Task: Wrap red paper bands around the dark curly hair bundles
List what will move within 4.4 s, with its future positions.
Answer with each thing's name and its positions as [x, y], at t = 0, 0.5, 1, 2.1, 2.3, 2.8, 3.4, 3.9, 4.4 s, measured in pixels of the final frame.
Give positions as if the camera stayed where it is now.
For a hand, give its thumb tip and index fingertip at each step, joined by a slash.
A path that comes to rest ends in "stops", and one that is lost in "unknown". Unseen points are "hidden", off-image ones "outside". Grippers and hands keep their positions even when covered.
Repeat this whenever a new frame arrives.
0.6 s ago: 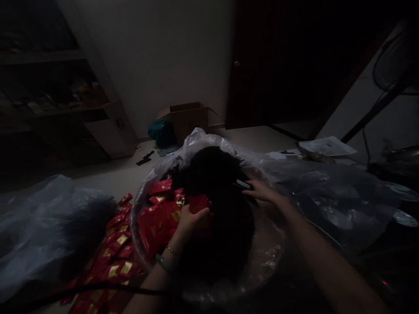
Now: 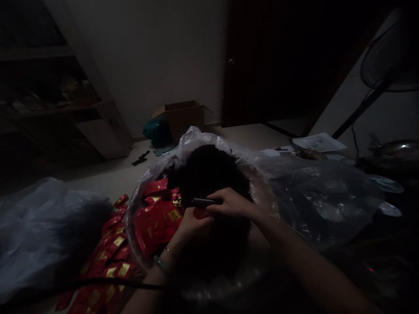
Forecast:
red foil packet with gold label: [202, 220] [203, 221] [203, 224] [203, 222] [203, 222] [203, 225] [203, 220] [209, 225] [163, 190]
black corded handheld heat sealer: [211, 203] [209, 202] [212, 198] [212, 195] [212, 195] [211, 202] [252, 206] [256, 208] [256, 208]
left hand: [216, 219]/[213, 210] [216, 220]/[211, 206] [195, 199]/[214, 209] [195, 198]/[210, 209] [195, 197]/[209, 209] [208, 207]/[207, 202] [198, 200]/[201, 202] [195, 198]/[202, 208] [176, 210]/[172, 206]
right hand: [208, 209]/[204, 206] [208, 207]/[205, 206] [208, 203]/[206, 201] [209, 202]/[205, 198] [210, 202]/[205, 199] [209, 206]/[205, 205] [233, 200]/[234, 199] [205, 201]/[207, 203] [215, 186]/[207, 174]

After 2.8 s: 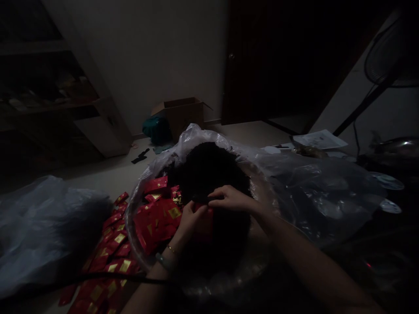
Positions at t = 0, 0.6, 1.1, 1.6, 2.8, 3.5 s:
red foil packet with gold label: [204, 222] [203, 218] [209, 222] [162, 188] hidden hidden
black corded handheld heat sealer: [211, 200] [252, 204] [256, 206] stops
left hand: [208, 205]/[207, 199] [198, 198]/[201, 200] [195, 196]/[202, 206] [176, 207]/[172, 204] [201, 206]/[194, 189] [201, 202]/[203, 196]
right hand: [209, 204]/[205, 202] [233, 198]/[234, 197] [205, 199]/[207, 200] [215, 184]/[207, 172] [204, 191]/[201, 172] [202, 193]/[203, 190]

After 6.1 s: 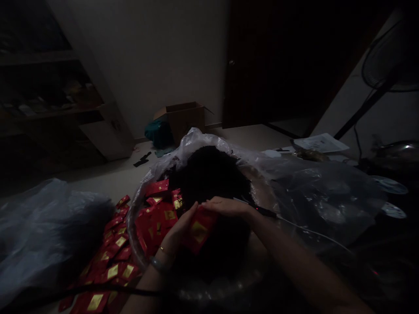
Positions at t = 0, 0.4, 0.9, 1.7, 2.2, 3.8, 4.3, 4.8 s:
red foil packet with gold label: [200, 229] [204, 209] [197, 206] [192, 204] [194, 203] [197, 215] [200, 215] [206, 230]
left hand: [197, 204]/[206, 203] [204, 217]/[199, 199] [199, 211]/[194, 197] [196, 207]/[189, 195] [198, 207]/[189, 195] [201, 212]/[206, 203] [199, 200]/[203, 206] [197, 200]/[210, 203]
right hand: [201, 204]/[207, 219] [203, 191]/[206, 206] [216, 171]/[209, 182] [206, 184]/[201, 176] [209, 197]/[197, 191] [202, 208]/[186, 191] [203, 216]/[190, 181] [202, 203]/[192, 180]

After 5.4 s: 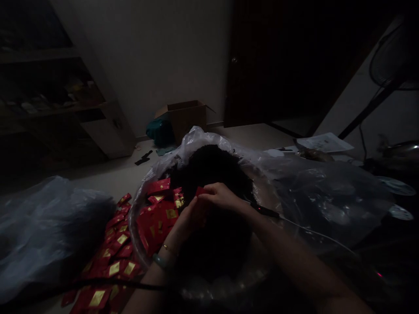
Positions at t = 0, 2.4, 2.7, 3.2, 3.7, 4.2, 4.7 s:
red foil packet with gold label: [202, 206] [201, 207] [202, 207] [203, 213] [195, 211] [204, 212] [204, 212]
left hand: [196, 195]/[210, 202] [194, 194]/[211, 199] [210, 213]/[212, 210] [195, 196]/[213, 210] [197, 208]/[206, 199] [213, 222]/[207, 200] [212, 216]/[207, 199]
right hand: [199, 196]/[203, 201] [203, 200]/[200, 202] [203, 203]/[204, 205] [204, 196]/[206, 205] [204, 204]/[201, 193] [212, 206]/[211, 202] [208, 208]/[207, 204]

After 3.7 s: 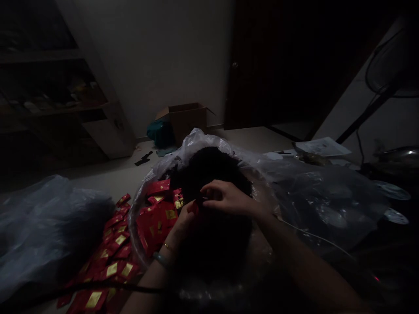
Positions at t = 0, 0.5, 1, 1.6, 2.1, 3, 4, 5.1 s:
red foil packet with gold label: [194, 212] [203, 213] [203, 212] [200, 213] [200, 210] [197, 220] [205, 214] [201, 219]
left hand: [197, 208]/[205, 200] [212, 223]/[207, 201] [211, 217]/[206, 200] [193, 196]/[199, 202] [201, 201]/[200, 202] [197, 200]/[199, 210] [216, 226]/[209, 221] [210, 212]/[209, 206]
right hand: [204, 204]/[200, 194] [211, 207]/[210, 203] [207, 209]/[206, 204] [198, 200]/[199, 196] [199, 196]/[200, 196] [199, 206]/[199, 204] [198, 200]/[203, 200] [223, 198]/[225, 194]

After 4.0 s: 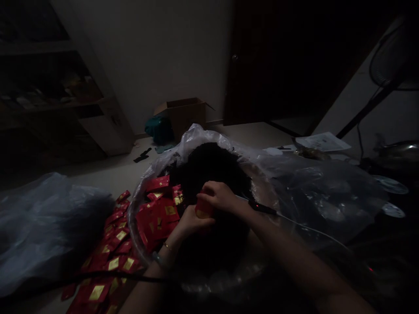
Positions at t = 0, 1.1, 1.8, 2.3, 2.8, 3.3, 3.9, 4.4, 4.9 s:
red foil packet with gold label: [204, 210] [200, 214] [200, 211] [205, 220] [207, 222] [209, 226] [208, 225] [204, 219] [204, 215]
black corded handheld heat sealer: [257, 207] [257, 207] [243, 188] [209, 205] [212, 201] [212, 201] [213, 201] [216, 194] [215, 193]
left hand: [215, 222]/[209, 217] [209, 208]/[208, 202] [209, 206]/[206, 199] [218, 216]/[215, 211] [213, 216]/[213, 207] [201, 198]/[204, 199] [200, 197]/[204, 199] [202, 195]/[214, 210] [196, 193]/[213, 208]
right hand: [197, 196]/[203, 196] [223, 194]/[224, 190] [235, 195]/[232, 182] [207, 212]/[204, 204] [209, 207]/[206, 203] [209, 207]/[208, 205] [208, 208]/[207, 206] [208, 199]/[206, 195] [210, 199]/[208, 193]

